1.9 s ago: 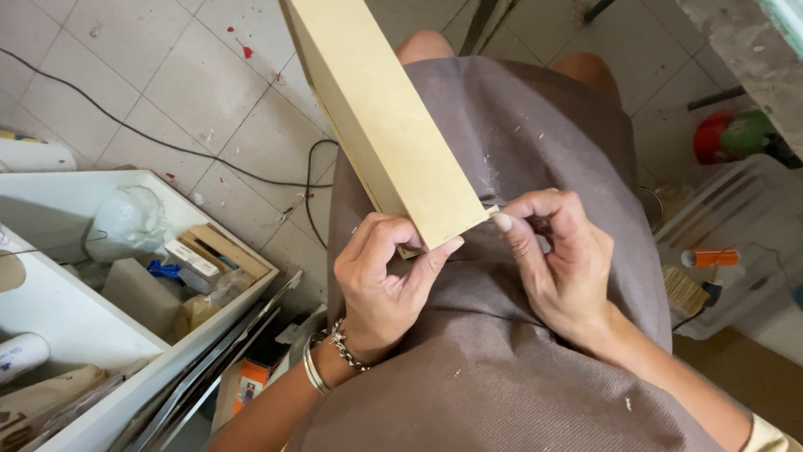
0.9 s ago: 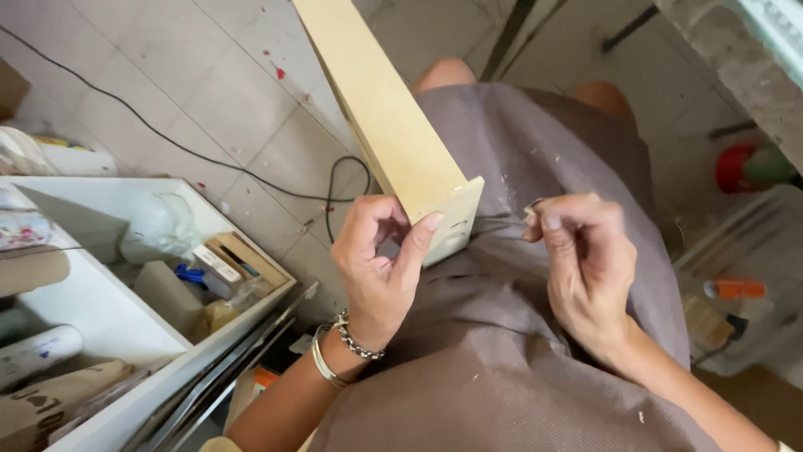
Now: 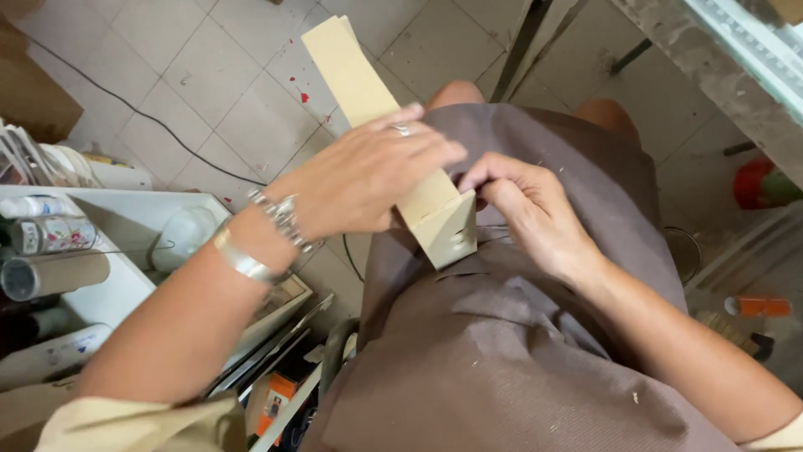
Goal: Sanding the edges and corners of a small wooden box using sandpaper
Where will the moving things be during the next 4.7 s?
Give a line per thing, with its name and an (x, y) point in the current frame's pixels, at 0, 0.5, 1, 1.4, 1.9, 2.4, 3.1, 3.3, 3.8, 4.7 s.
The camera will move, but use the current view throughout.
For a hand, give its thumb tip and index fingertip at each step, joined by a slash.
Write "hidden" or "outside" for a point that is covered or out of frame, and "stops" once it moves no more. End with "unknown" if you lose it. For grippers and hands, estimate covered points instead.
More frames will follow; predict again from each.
shallow wooden box with holes: (386, 136) (450, 168) (495, 166) stops
folded reddish sandpaper: (479, 195) (595, 237) (595, 267) (599, 260) (597, 262) (596, 263) (600, 265) (618, 255) (610, 252) (594, 263)
left hand: (394, 202)/(461, 161) (508, 249)/(479, 214) (547, 236)/(538, 232) (556, 228)/(555, 226) (553, 233)/(553, 231) (557, 235)/(548, 238) (556, 237)/(550, 241) (551, 236)/(554, 230) stops
right hand: (488, 185)/(461, 198) (592, 243)/(583, 222) (574, 261)/(575, 249) (578, 252)/(582, 237) (575, 252)/(580, 242) (569, 249)/(574, 239) (578, 256)/(581, 247) (598, 249)/(598, 242) (591, 250)/(584, 242) (573, 257)/(576, 241)

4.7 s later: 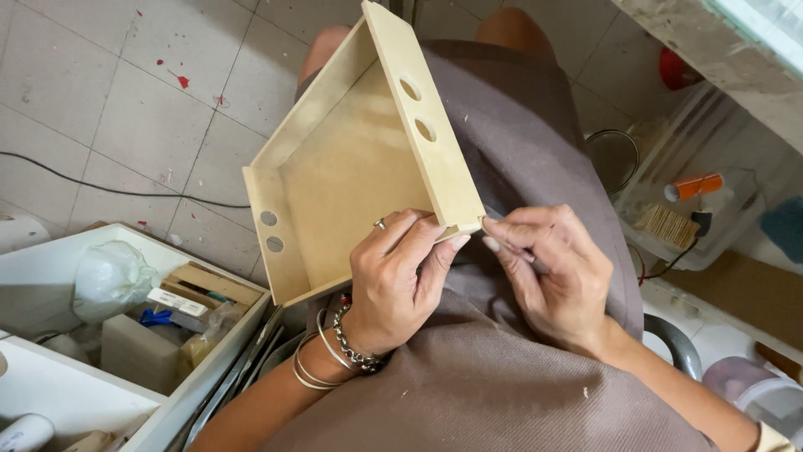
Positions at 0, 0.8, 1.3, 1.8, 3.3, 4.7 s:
shallow wooden box with holes: (360, 161) (362, 164) (352, 166) (315, 320) (347, 304) (346, 305)
folded reddish sandpaper: (516, 246) (510, 243) (578, 227) (576, 287) (560, 284) (562, 284)
left hand: (453, 236)/(457, 224) (456, 236)/(458, 233) (447, 224)/(426, 223) (474, 298)/(440, 303) (493, 307)/(470, 303) (492, 305)/(470, 304)
right hand: (492, 243)/(491, 224) (494, 232)/(489, 220) (566, 224)/(558, 218) (557, 304)/(555, 254) (526, 297)/(522, 301) (520, 289)/(524, 295)

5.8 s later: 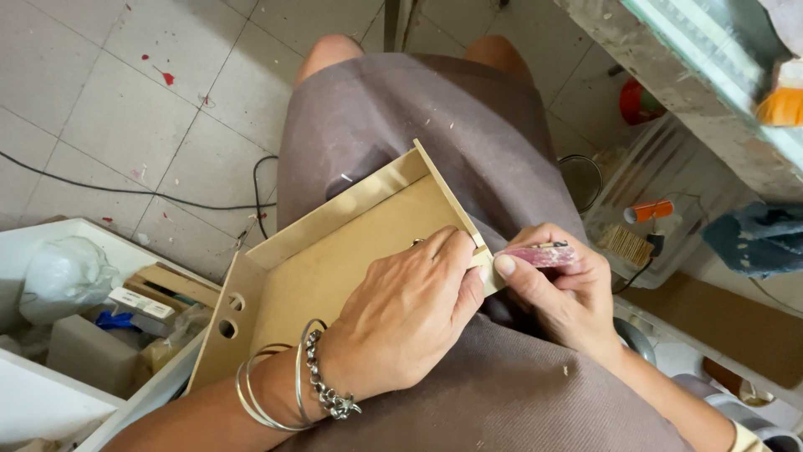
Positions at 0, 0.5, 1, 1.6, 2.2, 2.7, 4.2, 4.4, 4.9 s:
right hand: (502, 261)/(504, 267) (521, 255)/(507, 262) (505, 264)/(509, 269) (503, 264)/(505, 270) (502, 255)/(503, 261) (500, 256)/(501, 258) (501, 256)/(500, 260) (507, 264)/(506, 268) (498, 256)/(499, 257)

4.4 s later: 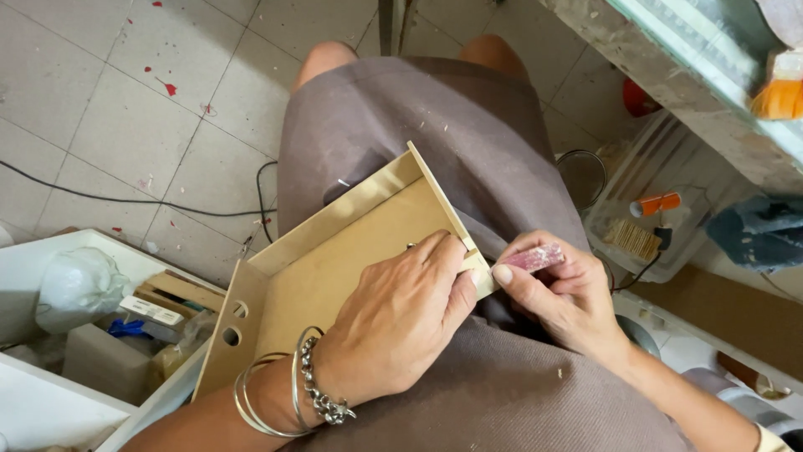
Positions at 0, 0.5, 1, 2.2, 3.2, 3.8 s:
folded reddish sandpaper: (531, 259) (526, 250) (532, 258) (529, 287) (519, 278) (497, 294)
left hand: (475, 277)/(453, 281) (471, 275)/(450, 280) (472, 274)/(451, 279) (469, 273)/(448, 278) (470, 279)/(452, 280) (460, 289)/(449, 277)
right hand: (499, 270)/(499, 274) (490, 262)/(492, 263) (497, 268)/(499, 270) (496, 282)/(510, 287) (479, 270)/(490, 263) (490, 297)/(485, 283)

